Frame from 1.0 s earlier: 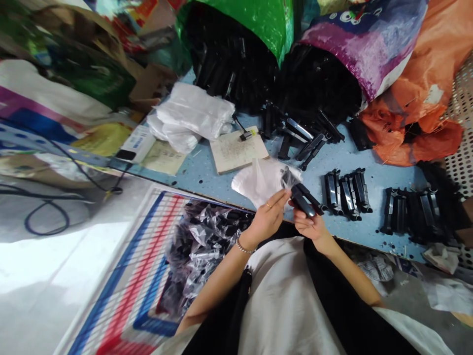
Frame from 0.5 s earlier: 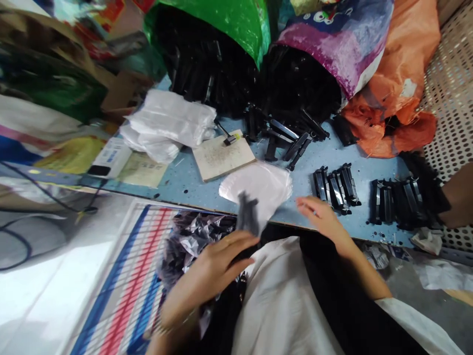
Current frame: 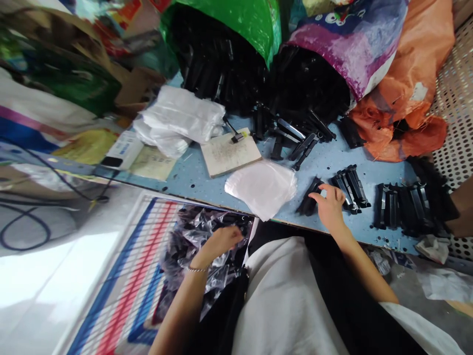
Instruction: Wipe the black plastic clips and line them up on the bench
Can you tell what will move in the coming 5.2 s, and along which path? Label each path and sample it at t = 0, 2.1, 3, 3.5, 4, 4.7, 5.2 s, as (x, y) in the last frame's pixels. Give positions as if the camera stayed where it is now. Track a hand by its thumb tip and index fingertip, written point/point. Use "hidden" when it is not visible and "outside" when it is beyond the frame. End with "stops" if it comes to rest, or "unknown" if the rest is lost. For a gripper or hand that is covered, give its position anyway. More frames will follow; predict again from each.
black plastic clip pair: (344, 191) (318, 200) (289, 196) hidden hidden hidden hidden
black plastic clip pair: (358, 187) (358, 187) (358, 187) (356, 182) (331, 187) (320, 190) (287, 199)
small clear plastic bag: hidden (261, 188) (285, 192) hidden hidden hidden hidden
small clear plastic bag: hidden hidden hidden (262, 188) (262, 188) (264, 188) (272, 191)
right hand: (319, 199)/(311, 196) (328, 203)/(323, 195) (295, 209)/(292, 214) (341, 191)/(342, 182) (341, 193)/(333, 187) (324, 199)/(321, 200) (296, 208)/(293, 212)

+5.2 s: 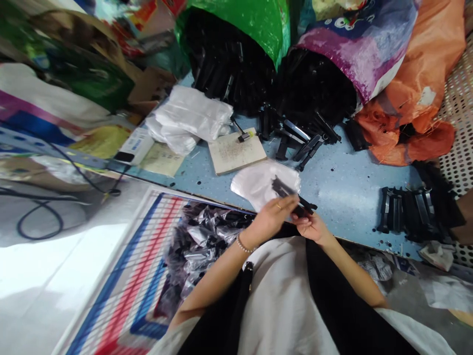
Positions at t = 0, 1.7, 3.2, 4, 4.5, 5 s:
black plastic clip pair: (308, 150) (322, 169) (346, 199) (370, 196) stops
black plastic clip pair: hidden hidden (331, 126) (329, 169) (321, 192) (346, 201)
black plastic clip pair: (356, 135) (356, 135) (356, 135) (356, 135) (355, 129) (314, 163)
left hand: (282, 209)/(298, 198) (256, 240)/(246, 248) (338, 195)/(337, 188) (325, 166)/(324, 170) (318, 186)/(313, 178) (329, 167)/(312, 154)
right hand: (300, 208)/(296, 212) (321, 172)/(315, 164) (334, 135)/(333, 134) (336, 160)/(328, 170) (348, 140)/(347, 142) (332, 190)/(330, 180)

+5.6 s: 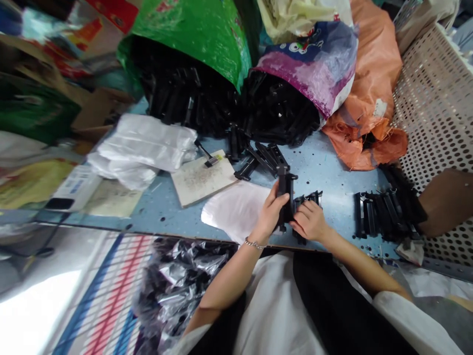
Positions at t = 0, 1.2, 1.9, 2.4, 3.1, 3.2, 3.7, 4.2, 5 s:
black plastic clip pair: (316, 200) (316, 200) (316, 200) (316, 200) (316, 200) (316, 200) (316, 200) (316, 200) (330, 197)
black plastic clip pair: (285, 197) hidden hidden hidden (306, 209) stops
black plastic clip pair: (278, 158) (293, 208) (287, 222) (287, 226) (274, 212) (279, 219) (293, 200) stops
black plastic clip pair: (262, 161) (262, 161) (262, 161) (262, 161) (262, 161) (262, 161) (269, 167) (289, 210) (281, 210)
left hand: (288, 193)/(287, 182) (299, 201)/(297, 193) (297, 206)/(295, 206) (297, 211)/(296, 210) (275, 204)/(278, 201) (279, 208)/(279, 200) (271, 195)/(255, 182) (294, 204)/(292, 207) (278, 196)/(287, 206)
right hand: (289, 223)/(295, 222) (315, 190)/(309, 190) (299, 205)/(308, 202) (297, 214)/(308, 207) (287, 218)/(292, 224) (290, 187)/(289, 193) (275, 178)/(277, 174) (294, 182)/(293, 186) (317, 211)/(321, 197)

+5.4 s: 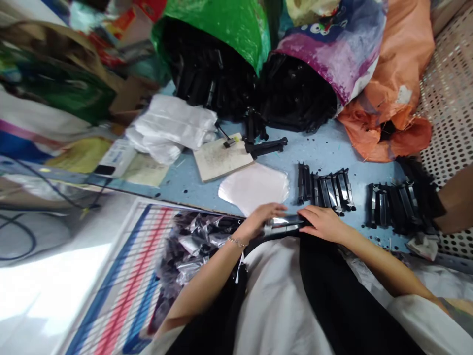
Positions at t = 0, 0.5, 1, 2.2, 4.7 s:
black plastic clip pair: (285, 224) (281, 203) (276, 204) hidden hidden
left hand: (281, 205)/(288, 214) (260, 192)/(259, 192) (251, 196)/(257, 181) (234, 257)/(220, 264) (257, 231)/(255, 235)
right hand: (299, 229)/(295, 216) (295, 209)/(287, 214) (287, 203)/(272, 213) (303, 189)/(309, 182) (322, 203)/(326, 192)

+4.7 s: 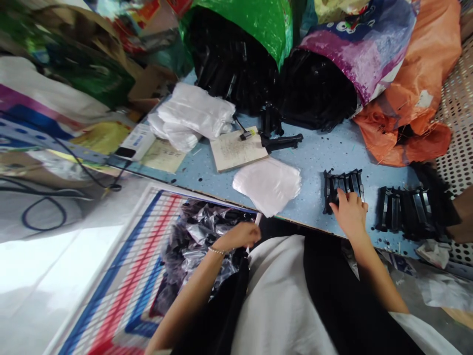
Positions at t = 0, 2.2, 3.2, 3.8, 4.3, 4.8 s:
black plastic clip pair: (356, 186) (356, 186) (356, 186) (356, 186) (357, 181) (331, 184)
black plastic clip pair: (342, 186) (321, 196) (296, 199) (292, 190) hidden hidden
small clear plastic bag: hidden (267, 185) (269, 182) (287, 188) hidden hidden
right hand: (334, 202)/(338, 192) (330, 201)/(321, 196) (304, 208)/(300, 208) (295, 203)/(297, 205) (347, 187)/(353, 178) (335, 194)/(334, 188)

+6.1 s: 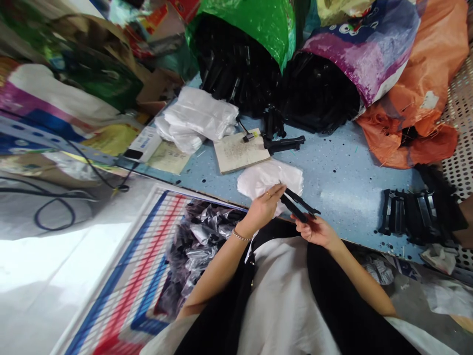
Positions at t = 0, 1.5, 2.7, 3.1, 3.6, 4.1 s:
black plastic clip pair: (285, 144) (298, 158) (336, 192) (349, 201) stops
black plastic clip pair: hidden hidden hidden (303, 126) (315, 171) (315, 181)
left hand: (273, 199)/(285, 186) (263, 228)/(258, 236) (331, 188)/(327, 185) (327, 184)/(324, 173) (322, 169)/(311, 158) unknown
right hand: (304, 216)/(295, 217) (302, 164)/(301, 175) (318, 146)/(315, 147) (311, 134)/(312, 133) (322, 154)/(322, 155) (317, 183)/(319, 188)

